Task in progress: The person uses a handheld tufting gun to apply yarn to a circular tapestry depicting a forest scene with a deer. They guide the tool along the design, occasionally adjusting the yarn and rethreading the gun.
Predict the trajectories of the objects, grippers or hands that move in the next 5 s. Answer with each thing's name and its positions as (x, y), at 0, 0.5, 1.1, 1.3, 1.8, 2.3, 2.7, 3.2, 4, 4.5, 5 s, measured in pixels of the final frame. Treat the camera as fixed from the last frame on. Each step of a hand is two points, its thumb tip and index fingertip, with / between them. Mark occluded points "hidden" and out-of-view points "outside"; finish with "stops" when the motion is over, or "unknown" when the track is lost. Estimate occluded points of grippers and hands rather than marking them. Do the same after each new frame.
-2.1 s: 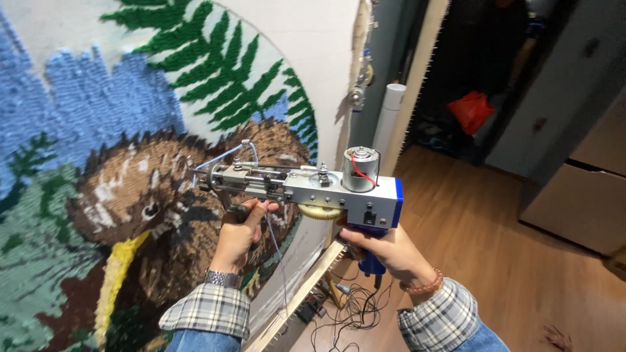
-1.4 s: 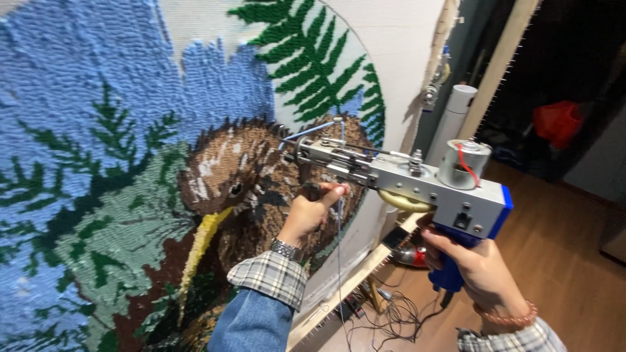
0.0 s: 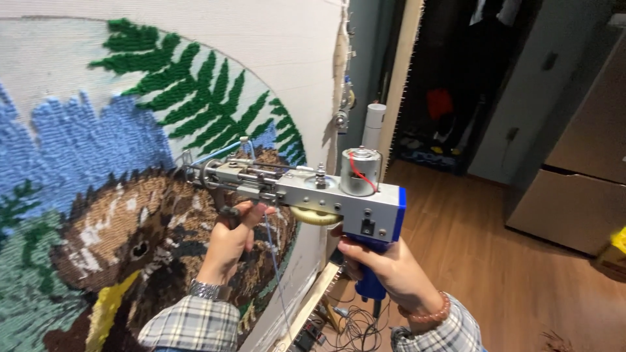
silver and blue tufting gun: (321, 196) (315, 198) (325, 197) (319, 198) (310, 195) (287, 196) (284, 191) (284, 193) (285, 189) (286, 187) (289, 181)
light blue yarn strand: (274, 244) (266, 248) (273, 253) (268, 255) (264, 253) (252, 247) (247, 244) (251, 237) (255, 230) (259, 224) (259, 225)
left hand: (259, 205)/(259, 203) (261, 208)/(253, 206) (264, 206)/(268, 207) (259, 208)/(262, 206) (253, 205)/(257, 206) (239, 195)/(243, 200) (237, 192)/(244, 205) (235, 189)/(241, 198) (233, 180)/(243, 189) (228, 179)/(238, 187) (230, 172)/(237, 177)
right hand: (340, 247)/(345, 244) (341, 247)/(344, 253) (345, 243)/(353, 245) (343, 243)/(345, 239) (331, 246)/(337, 249) (300, 245)/(309, 254) (297, 244)/(301, 242) (298, 241)/(308, 248) (302, 240)/(302, 222) (297, 234)/(300, 222) (298, 229)/(303, 220)

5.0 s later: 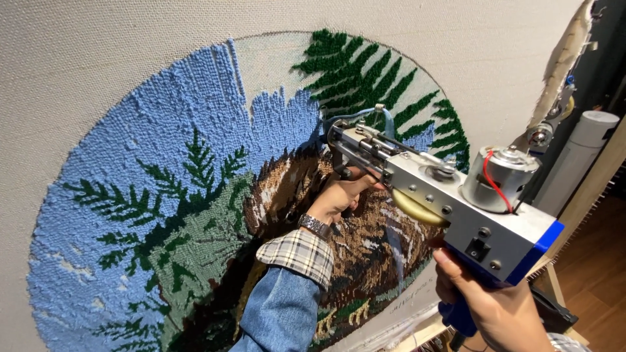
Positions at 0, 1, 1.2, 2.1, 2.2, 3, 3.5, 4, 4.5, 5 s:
silver and blue tufting gun: (440, 198) (433, 191) (438, 192) (526, 207) (525, 209) (474, 234) (440, 217) (429, 212) (435, 208) (436, 203)
light blue yarn strand: (393, 235) (381, 226) (392, 224) (420, 254) (421, 258) (406, 275) (397, 258) (390, 248) (393, 241) (395, 238)
left hand: (377, 174)/(382, 180) (373, 173)/(378, 170) (369, 173)/(381, 179) (420, 207)/(424, 209) (420, 212)/(422, 213) (401, 231)/(404, 230) (387, 210)/(387, 211) (373, 200)/(376, 200) (375, 190)/(375, 193) (378, 186)/(375, 188)
right hand: (440, 256)/(448, 247) (442, 266)/(435, 251) (450, 274)/(445, 248) (532, 278)/(506, 261) (532, 284)/(530, 280) (485, 301)/(497, 306) (451, 286)/(453, 281) (435, 279)/(430, 265) (437, 269)/(439, 254) (440, 267)/(442, 268)

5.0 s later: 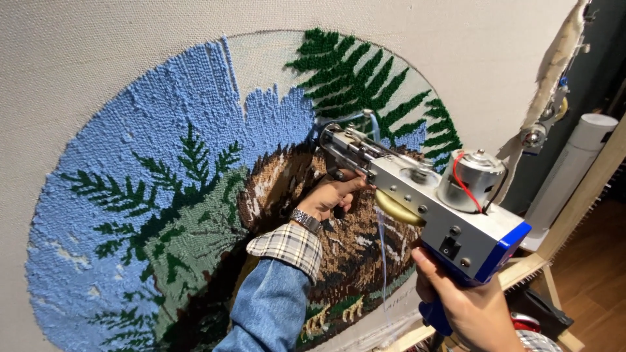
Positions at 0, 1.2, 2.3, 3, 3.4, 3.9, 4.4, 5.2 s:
silver and blue tufting gun: (419, 198) (484, 217) (493, 235) (461, 233) (454, 233) (438, 226) (424, 218) (426, 215)
light blue yarn strand: (381, 233) (402, 253) (413, 265) (390, 266) (384, 271) (379, 266) (387, 251) (388, 248)
left hand: (365, 182)/(363, 185) (400, 211)/(409, 209) (341, 173)/(346, 173) (387, 227)/(394, 221) (383, 230)/(389, 231) (375, 222)/(382, 217) (363, 207)/(365, 206) (363, 203)/(364, 202)
right hand: (417, 259)/(421, 260) (496, 329)/(491, 283) (500, 303)/(489, 288) (467, 302)/(477, 302) (458, 299)/(464, 291) (436, 284)/(446, 292) (413, 277)/(396, 264) (407, 275)/(395, 264)

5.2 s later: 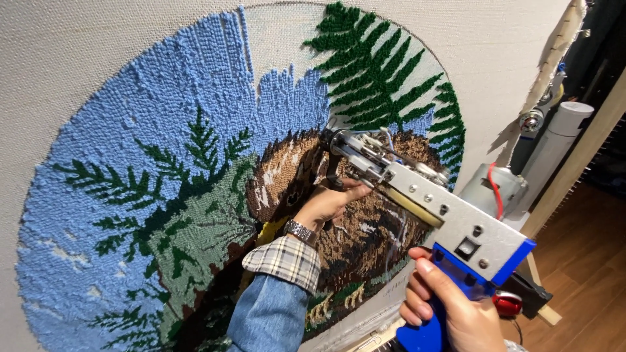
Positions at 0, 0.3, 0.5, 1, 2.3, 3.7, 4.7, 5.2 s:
silver and blue tufting gun: (435, 200) (437, 198) (435, 196) (428, 200) (426, 195) (505, 210) (460, 216) (422, 204)
light blue yarn strand: (393, 235) (397, 234) (398, 231) (390, 228) (402, 232) (410, 242) (396, 250) (381, 239)
left hand: (368, 190)/(367, 189) (368, 188)/(364, 208) (370, 186)/(364, 206) (370, 183)/(367, 183) (370, 169)/(371, 172) (412, 197)/(424, 198) (393, 215)/(403, 209) (363, 187)/(372, 195)
right hand: (421, 262)/(407, 251) (425, 260)/(408, 246) (427, 258)/(414, 250) (427, 266)/(434, 254) (439, 278)/(440, 246) (500, 341)/(508, 284) (472, 297)/(470, 276) (412, 265)/(422, 274)

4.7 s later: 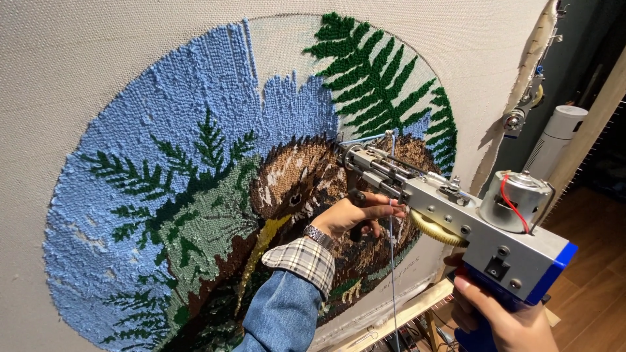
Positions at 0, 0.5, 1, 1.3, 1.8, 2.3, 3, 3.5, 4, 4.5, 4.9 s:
silver and blue tufting gun: (453, 213) (416, 201) (422, 200) (427, 196) (419, 200) (421, 196) (421, 197) (428, 187) (468, 187) (507, 201) (489, 218)
light blue yarn strand: (391, 244) (378, 235) (379, 233) (388, 229) (386, 233) (373, 226) (385, 230) (387, 221) (404, 218) (420, 227) (414, 244)
left hand: (389, 211)/(400, 206) (361, 184)/(371, 193) (360, 182)/(370, 195) (365, 181)/(371, 185) (365, 184)/(365, 179) (365, 178)/(365, 188) (363, 175)/(365, 172) (371, 162)/(378, 156) (391, 178)/(397, 182) (414, 189)/(423, 188) (416, 207)/(417, 209)
right hand: (462, 289)/(461, 270) (405, 257)/(413, 265) (409, 254)/(399, 246) (413, 251)/(403, 244) (420, 275)/(422, 251) (436, 278)/(439, 252) (448, 263)/(460, 233) (441, 279)/(440, 250) (471, 249)/(473, 249) (508, 269)/(523, 291) (495, 286)/(484, 270)

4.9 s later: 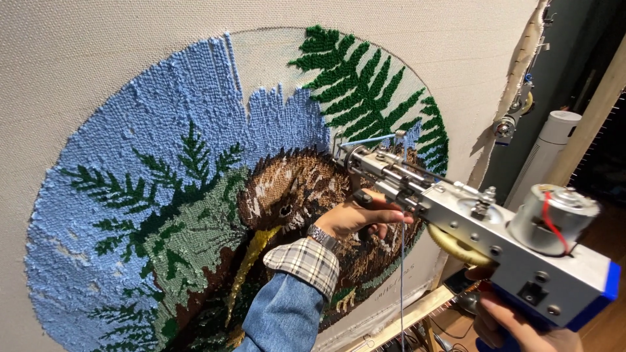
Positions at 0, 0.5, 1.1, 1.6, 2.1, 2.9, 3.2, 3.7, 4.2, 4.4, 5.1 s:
silver and blue tufting gun: (476, 228) (453, 234) (426, 222) (408, 213) (405, 214) (472, 227) (495, 225) (493, 227) (490, 231) stops
light blue yarn strand: (403, 254) (391, 261) (383, 252) (372, 253) (387, 266) hidden hidden hidden hidden hidden hidden
left hand: (404, 216)/(406, 218) (388, 221)/(384, 222) (372, 204)/(368, 206) (358, 196)/(361, 194) (356, 191)/(351, 203) (348, 186)/(340, 163) (325, 155)/(316, 145) (316, 154)/(317, 154) (321, 153)/(316, 147) (313, 157)/(314, 157) (330, 140)/(322, 135)
right hand: (483, 297)/(473, 280) (465, 307)/(478, 283) (437, 298)/(446, 268) (412, 281)/(427, 250) (420, 298)/(430, 259) (481, 291)/(491, 275) outside/(501, 287) (490, 329)/(510, 284) (501, 297)/(517, 286) (499, 310)/(509, 292) (499, 308)/(520, 287)

